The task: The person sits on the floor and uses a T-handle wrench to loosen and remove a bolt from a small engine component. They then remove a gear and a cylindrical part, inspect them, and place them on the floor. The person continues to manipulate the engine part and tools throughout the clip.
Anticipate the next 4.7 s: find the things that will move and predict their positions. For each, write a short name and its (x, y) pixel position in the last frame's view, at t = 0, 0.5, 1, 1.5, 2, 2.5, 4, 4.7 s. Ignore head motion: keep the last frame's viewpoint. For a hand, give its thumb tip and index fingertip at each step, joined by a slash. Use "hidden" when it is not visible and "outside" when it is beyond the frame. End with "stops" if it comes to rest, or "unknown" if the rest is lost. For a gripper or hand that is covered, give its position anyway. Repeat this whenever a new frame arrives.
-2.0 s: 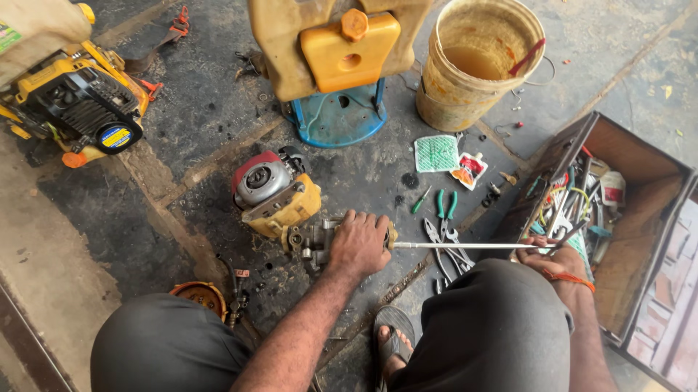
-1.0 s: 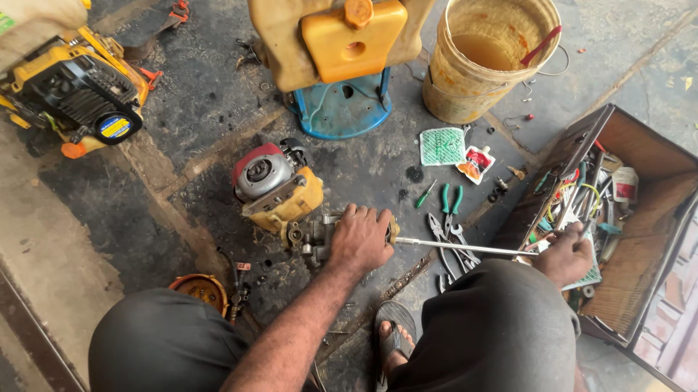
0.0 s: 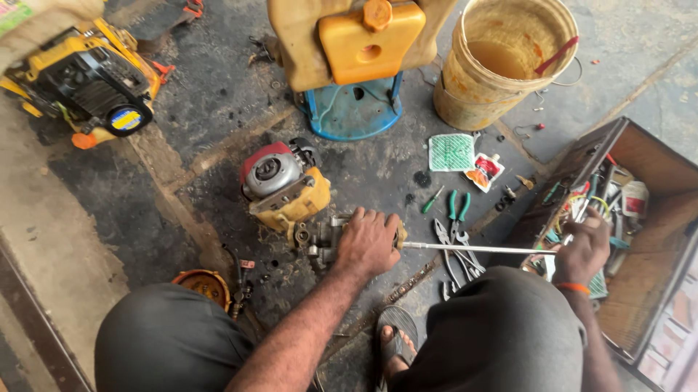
metal T-handle socket wrench: (485, 248) (495, 252) (499, 248) (495, 256) (497, 253) (499, 246) (504, 245) (499, 252)
right hand: (588, 222)/(584, 204) (633, 255)/(595, 228) (607, 227)/(596, 223) (608, 230)/(594, 225) (599, 239)/(572, 223) (628, 245)/(602, 223) (605, 241)/(580, 229) (571, 236)/(561, 222)

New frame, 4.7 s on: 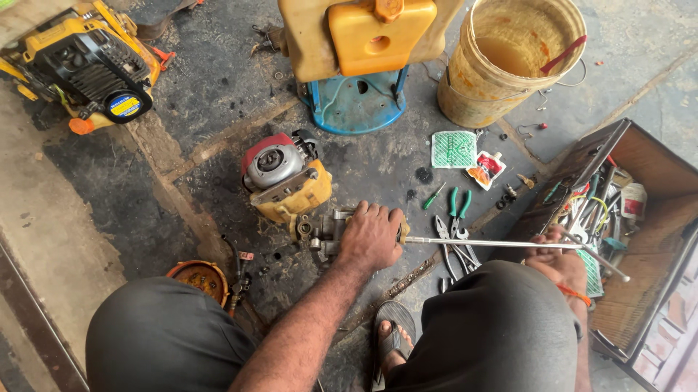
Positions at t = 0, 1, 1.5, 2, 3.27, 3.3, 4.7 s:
metal T-handle socket wrench: (496, 243) (532, 246) (511, 222) (503, 216) (493, 219) (492, 219) (499, 216)
left hand: (395, 245)/(389, 221) (392, 244)/(385, 219) (392, 245)/(386, 221) (394, 246)/(386, 220) (393, 245)/(386, 217) (393, 245)/(386, 217) (404, 248)/(399, 207)
right hand: (570, 227)/(559, 213) (638, 255)/(621, 245) (633, 218)/(602, 219) (603, 203)/(574, 199) (570, 199)/(561, 189) (567, 202)/(556, 191) (583, 203)/(569, 193)

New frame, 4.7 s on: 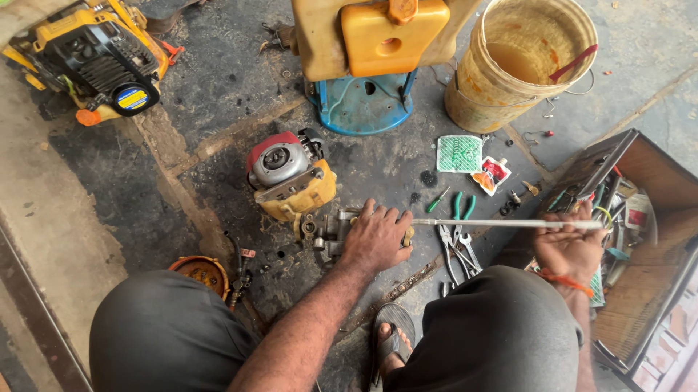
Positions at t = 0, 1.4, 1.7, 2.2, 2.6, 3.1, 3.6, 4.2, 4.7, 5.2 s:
metal T-handle socket wrench: (507, 223) (457, 319) (444, 314) stops
left hand: (409, 252)/(405, 211) (347, 238)/(330, 198) (346, 230)/(321, 195) (332, 211)/(305, 183) (329, 209)/(298, 181) (329, 211)/(300, 183) (332, 214)/(303, 186) (331, 216)/(302, 189) (334, 217)/(309, 192) (334, 217)/(309, 194)
right hand: (594, 213)/(580, 202) (617, 295)/(591, 283) (527, 216)/(490, 214) (410, 215)/(403, 221) (410, 217)/(406, 221) (413, 216)/(408, 225) (413, 220)/(409, 224) (413, 216)/(411, 226) stops

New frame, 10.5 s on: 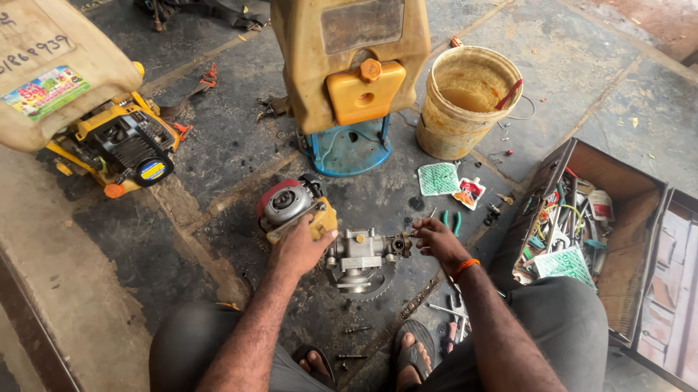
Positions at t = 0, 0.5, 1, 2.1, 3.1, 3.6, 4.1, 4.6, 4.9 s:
left hand: (334, 233)/(307, 215) (332, 234)/(305, 217) (336, 234)/(310, 216) (336, 236)/(310, 219) (353, 234)/(326, 214) (350, 235)/(322, 215) stops
right hand: (411, 227)/(408, 226) (411, 232)/(409, 234) (412, 236)/(409, 234) (420, 227)/(414, 230) (412, 252)/(410, 259) (414, 252)/(411, 260) (413, 252)/(411, 262) (416, 251)/(411, 262) (417, 260)/(412, 260)

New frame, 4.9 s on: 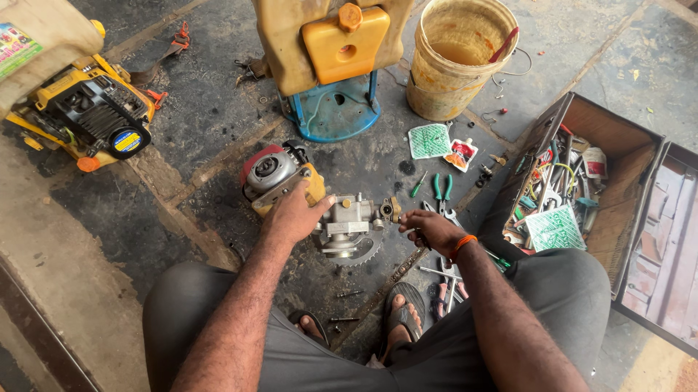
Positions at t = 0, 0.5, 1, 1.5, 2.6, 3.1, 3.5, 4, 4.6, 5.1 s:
right hand: (403, 222)/(398, 223) (406, 212)/(398, 217) (405, 212)/(400, 222) (399, 213)/(398, 225) (407, 207)/(403, 218) (401, 213)/(395, 222) (401, 219)/(395, 216) (405, 211)/(400, 221) stops

